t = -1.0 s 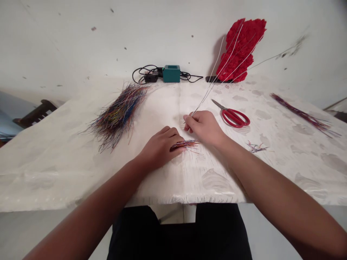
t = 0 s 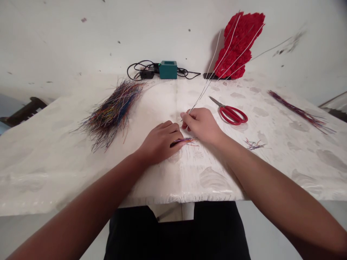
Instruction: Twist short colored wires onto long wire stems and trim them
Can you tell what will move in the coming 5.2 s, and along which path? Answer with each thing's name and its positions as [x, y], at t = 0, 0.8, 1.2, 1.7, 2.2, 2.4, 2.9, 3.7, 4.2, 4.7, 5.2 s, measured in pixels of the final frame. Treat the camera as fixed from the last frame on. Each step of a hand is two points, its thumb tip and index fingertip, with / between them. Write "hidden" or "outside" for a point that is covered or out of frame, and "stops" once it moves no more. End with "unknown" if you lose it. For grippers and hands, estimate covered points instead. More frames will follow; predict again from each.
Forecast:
small bundle of short colored wires: [176, 142] [178, 147] [179, 148] [179, 147] [173, 144] [173, 143] [174, 143] [170, 141] [170, 141] [165, 140] [173, 141]
left hand: [185, 142]/[181, 142] [191, 156]/[194, 142] [191, 154]/[193, 146] [190, 150]/[192, 143] [174, 150]/[177, 144] [174, 145]/[178, 143] [177, 146]/[179, 141] [187, 160]/[194, 157] [194, 172]/[197, 166] [189, 158]/[197, 154] [165, 171]/[172, 164]

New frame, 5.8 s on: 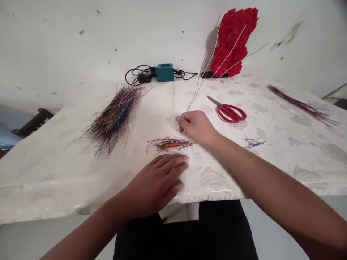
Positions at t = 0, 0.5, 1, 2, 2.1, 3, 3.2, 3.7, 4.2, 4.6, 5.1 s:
bunch of long white wire stems: [202, 78] [198, 79] [195, 81] [196, 83] [196, 84] [195, 84] [193, 85] [194, 85] [194, 85] [209, 83] [210, 82]
left hand: [180, 184]/[189, 168] [192, 177]/[199, 158] [157, 174]/[163, 161] [164, 148]/[163, 135] [167, 147]/[166, 134] [160, 143]/[165, 137] [165, 148]/[168, 137] [170, 150]/[174, 137] [172, 144]/[177, 138] [176, 147]/[178, 141] [176, 145]/[177, 143]
right hand: [178, 118]/[181, 131] [177, 119]/[181, 133] [175, 122]/[180, 134] [175, 123]/[181, 134] [175, 122]/[182, 134] [173, 123]/[178, 135] [172, 125]/[178, 137] [172, 125]/[177, 138] [172, 125]/[176, 137] [179, 113]/[179, 129] [179, 112]/[179, 128]

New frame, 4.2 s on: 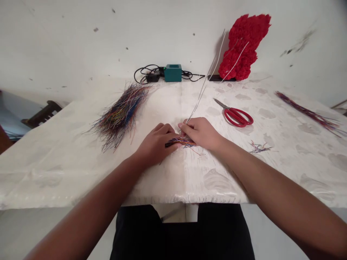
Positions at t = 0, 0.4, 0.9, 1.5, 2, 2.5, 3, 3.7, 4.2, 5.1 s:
bunch of long white wire stems: [205, 86] [221, 85] [222, 84] [179, 118] [184, 107] [219, 82] [220, 80] [218, 81] [223, 80] [224, 84]
small bundle of short colored wires: [176, 142] [179, 144] [179, 144] [176, 143] [178, 143] [179, 144] [180, 143] [179, 143] [185, 145] [181, 145]
left hand: [178, 143]/[183, 137] [182, 147]/[184, 140] [182, 145]/[182, 143] [182, 144]/[179, 145] [182, 144]/[180, 144] [182, 146]/[183, 140] [164, 162]/[167, 140] [169, 150]/[172, 137] [191, 152]/[190, 142] [179, 121]/[182, 121]
right hand: [180, 124]/[182, 137] [188, 113]/[186, 129] [188, 111]/[187, 128] [180, 154]/[193, 164] [183, 148]/[196, 161] [187, 110]/[191, 128] [186, 113]/[190, 131] [186, 114]/[189, 131] [189, 110]/[192, 129] [187, 110]/[191, 127]

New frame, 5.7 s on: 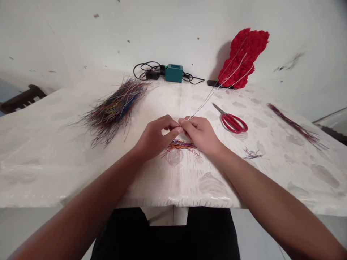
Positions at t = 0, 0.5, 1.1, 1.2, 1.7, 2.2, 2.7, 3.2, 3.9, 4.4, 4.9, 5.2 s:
bunch of long white wire stems: [213, 92] [218, 90] [216, 88] [213, 88] [210, 88] [205, 89] [206, 87] [205, 87] [206, 88] [212, 86] [216, 82] [217, 82]
left hand: [179, 129]/[179, 133] [181, 130]/[179, 137] [181, 130]/[182, 134] [181, 130]/[184, 134] [183, 133]/[186, 137] [182, 134]/[182, 138] [184, 136]/[185, 138] [180, 137]/[184, 139] [180, 137]/[181, 139] [180, 136]/[181, 137] [179, 134]/[176, 138] [176, 132]/[176, 138]

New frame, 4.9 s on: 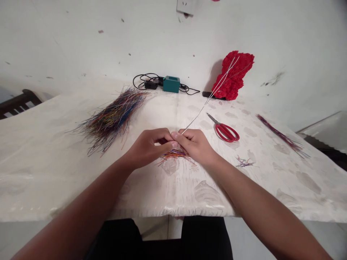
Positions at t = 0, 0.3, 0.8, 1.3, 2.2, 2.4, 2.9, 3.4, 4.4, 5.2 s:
bunch of long white wire stems: [210, 99] [210, 99] [212, 101] [207, 100] [206, 100] [205, 99] [205, 98] [203, 102] [201, 107] [200, 105]
left hand: [176, 143]/[173, 147] [174, 142]/[174, 147] [173, 140]/[173, 144] [173, 137]/[172, 144] [173, 138]/[173, 145] [172, 139]/[170, 147] stops

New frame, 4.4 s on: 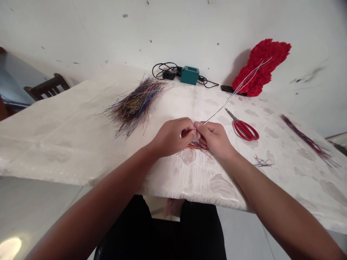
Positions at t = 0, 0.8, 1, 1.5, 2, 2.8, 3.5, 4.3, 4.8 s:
bunch of long white wire stems: [229, 99] [229, 97] [232, 97] [238, 101] [256, 97] [261, 97] [276, 98] [270, 97] [274, 101]
left hand: [192, 132]/[194, 137] [193, 132]/[193, 138] [193, 132]/[192, 138] [193, 128]/[195, 131] [192, 129]/[198, 128] [196, 137]/[204, 127] [201, 136]/[208, 124] [201, 133]/[210, 125] [204, 138]/[214, 123]
right hand: [196, 122]/[202, 139] [197, 122]/[203, 141] [197, 122]/[204, 142] [201, 117]/[203, 136] [203, 119]/[203, 135] [205, 118]/[206, 133] [208, 115]/[208, 131] [209, 114]/[206, 128] [211, 113]/[207, 127]

